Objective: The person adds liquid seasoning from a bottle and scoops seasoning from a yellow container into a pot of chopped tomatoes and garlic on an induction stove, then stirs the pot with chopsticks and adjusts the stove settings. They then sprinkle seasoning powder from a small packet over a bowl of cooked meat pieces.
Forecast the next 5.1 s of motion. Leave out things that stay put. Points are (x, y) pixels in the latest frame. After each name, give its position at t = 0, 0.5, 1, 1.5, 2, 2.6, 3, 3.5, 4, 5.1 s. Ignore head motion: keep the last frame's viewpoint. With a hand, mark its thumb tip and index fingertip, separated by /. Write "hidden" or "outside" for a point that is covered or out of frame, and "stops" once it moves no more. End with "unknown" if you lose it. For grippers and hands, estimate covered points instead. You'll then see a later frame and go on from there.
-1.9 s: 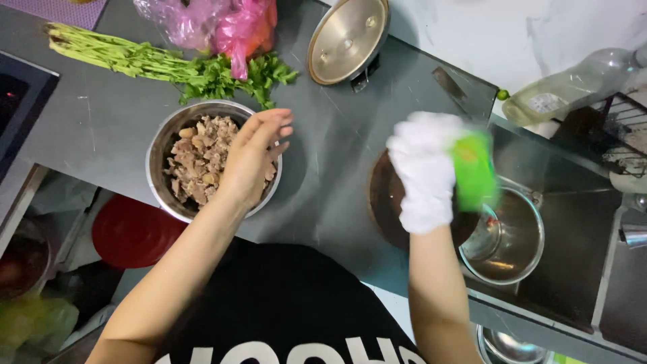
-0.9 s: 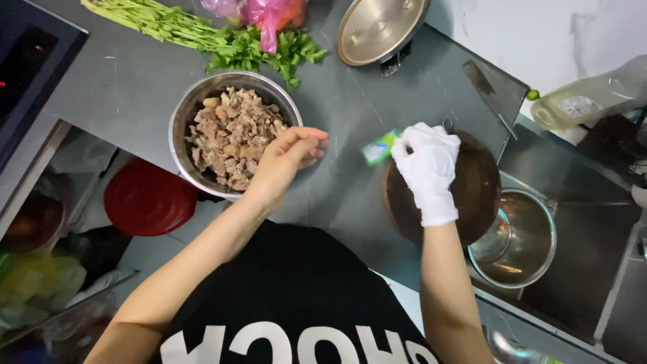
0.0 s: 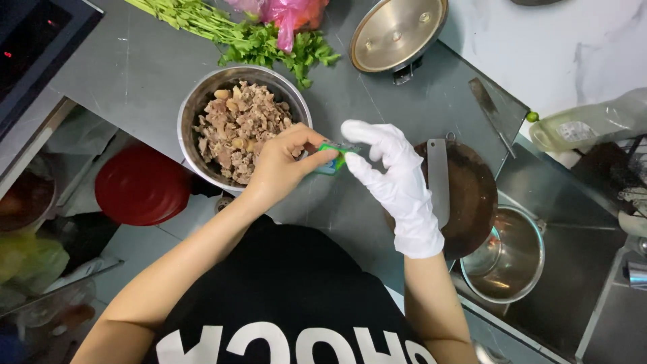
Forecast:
small green seasoning packet: (332, 159) (337, 156) (299, 142) hidden hidden (208, 132) (222, 126) (237, 120) (229, 132) (216, 109)
left hand: (332, 157)/(328, 152) (329, 161)/(330, 155) (310, 149)/(301, 134) (254, 166)/(256, 159) (224, 148)/(235, 130) (206, 132)/(221, 124) (221, 124)/(225, 124) (231, 116)/(233, 108) (224, 131)/(232, 126) (215, 96)/(224, 94)
right hand: (347, 158)/(349, 139) (340, 152)/(340, 150) (317, 140)/(315, 139) (266, 164)/(274, 160) (247, 128)/(245, 134) (211, 129)/(225, 127) (242, 118)/(244, 123) (251, 102)/(251, 116) (237, 128)/(252, 136) (386, 156)/(381, 142)

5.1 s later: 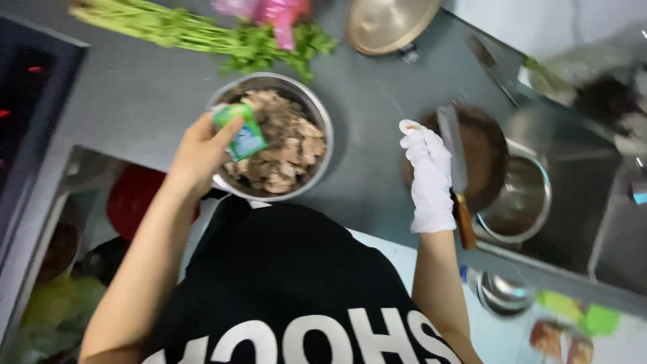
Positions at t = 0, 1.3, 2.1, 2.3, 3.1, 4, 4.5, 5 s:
small green seasoning packet: (241, 131) (279, 135) (249, 123) (247, 114) (283, 112) (257, 129) (253, 148) (289, 111)
torn green-and-white packet corner: (410, 127) (490, 196) stops
left hand: (238, 120)/(244, 114) (268, 137)/(263, 111) (239, 130)/(235, 112) (232, 125)/(228, 105) (187, 162)/(176, 151) (208, 172)/(200, 165) (215, 171)/(208, 168) (216, 171)/(208, 168)
right hand: (412, 141)/(404, 129) (308, 145)/(304, 109) (255, 125)/(246, 103) (262, 126)/(256, 111) (279, 118)/(279, 97) (252, 131)/(255, 124) (253, 152)/(250, 137) (286, 108)/(290, 98)

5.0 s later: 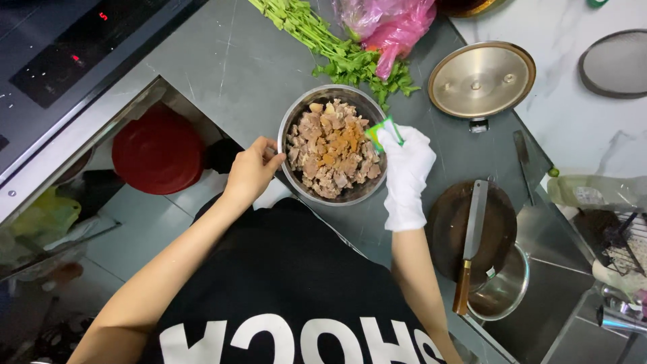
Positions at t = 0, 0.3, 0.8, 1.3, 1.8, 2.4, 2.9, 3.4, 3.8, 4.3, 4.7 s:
small green seasoning packet: (382, 134) (366, 122) (374, 146) (361, 166) (341, 142) (346, 133) (347, 132) (354, 130) (364, 142) (375, 133) (384, 156)
left hand: (283, 156)/(274, 150) (282, 156)/(274, 149) (283, 156)/(274, 150) (289, 153)/(278, 135) (332, 138)/(331, 127) (331, 132)/(336, 121) (336, 134)/(336, 121) (337, 130)/(341, 118) (314, 122)/(312, 106) (289, 130)/(286, 123) (281, 136)/(280, 129)
right hand: (383, 131)/(387, 125) (367, 116)/(371, 115) (371, 147)/(375, 139) (362, 160)/(368, 154) (353, 149)/(356, 144) (358, 142)/(362, 134) (355, 139)/(358, 126) (354, 138)/(359, 116) (355, 137)/(361, 131) (374, 124)/(379, 126) (382, 144)/(388, 144)

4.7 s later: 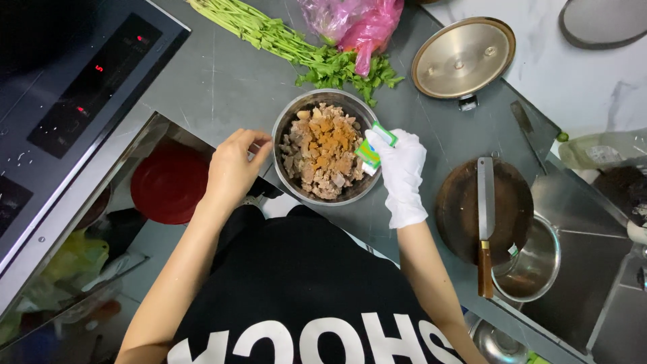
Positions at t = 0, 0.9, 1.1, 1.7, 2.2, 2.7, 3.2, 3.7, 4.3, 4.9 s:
small green seasoning packet: (373, 149) (332, 137) (327, 135) (313, 120) (316, 143) (337, 145) (355, 136) (385, 131) (385, 141) (371, 159)
left hand: (269, 146)/(267, 140) (320, 137)/(324, 125) (313, 135)/(318, 121) (303, 127)/(292, 124) (305, 143)/(309, 127) (329, 148)/(322, 142) (342, 144)/(336, 137) (321, 118)/(324, 94) (274, 154)/(274, 138) (276, 156)/(275, 142)
right hand: (368, 137)/(375, 136) (345, 150)/(348, 147) (339, 142)/(342, 142) (327, 123)/(331, 120) (336, 140)/(337, 142) (341, 154)/(348, 146) (353, 150)/(355, 139) (370, 128)/(387, 128) (382, 133)/(382, 135) (369, 143)/(377, 156)

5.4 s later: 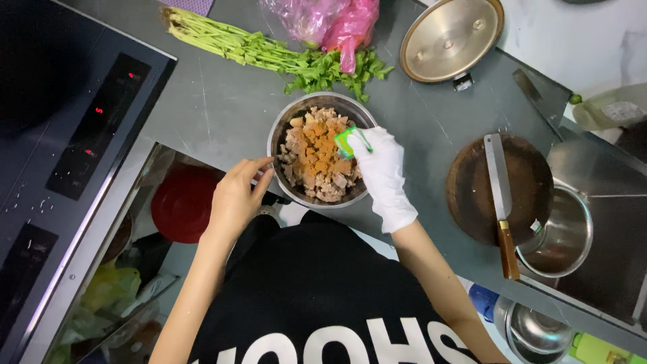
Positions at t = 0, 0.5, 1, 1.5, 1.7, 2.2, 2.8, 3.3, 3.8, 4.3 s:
small green seasoning packet: (350, 142) (360, 146) (362, 156) (343, 175) (333, 175) (317, 139) (370, 133) (377, 157) (377, 152) (378, 158)
left hand: (272, 173)/(270, 160) (267, 174)/(265, 162) (268, 172)/(266, 161) (265, 173)/(264, 164) (263, 174)/(262, 164) (258, 177)/(258, 167) (257, 180)/(255, 169) (263, 178)/(262, 168) (269, 178)/(269, 167) (269, 176)/(269, 166)
right hand: (350, 138)/(356, 137) (358, 140)/(362, 136) (355, 150)/(363, 153) (337, 169)/(347, 168) (330, 168)/(333, 164) (310, 123)/(325, 128) (371, 118)/(384, 119) (383, 150)/(384, 148) (379, 157)/(381, 142) (381, 153)/(384, 152)

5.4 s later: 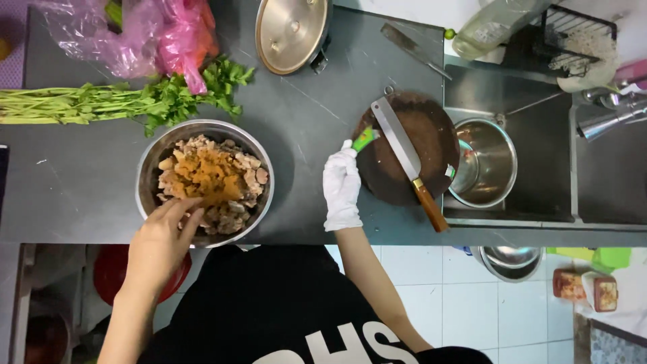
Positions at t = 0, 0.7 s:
left hand: (199, 213)/(196, 201) (176, 221)/(166, 214)
right hand: (349, 155)/(348, 140) (283, 162)/(272, 161)

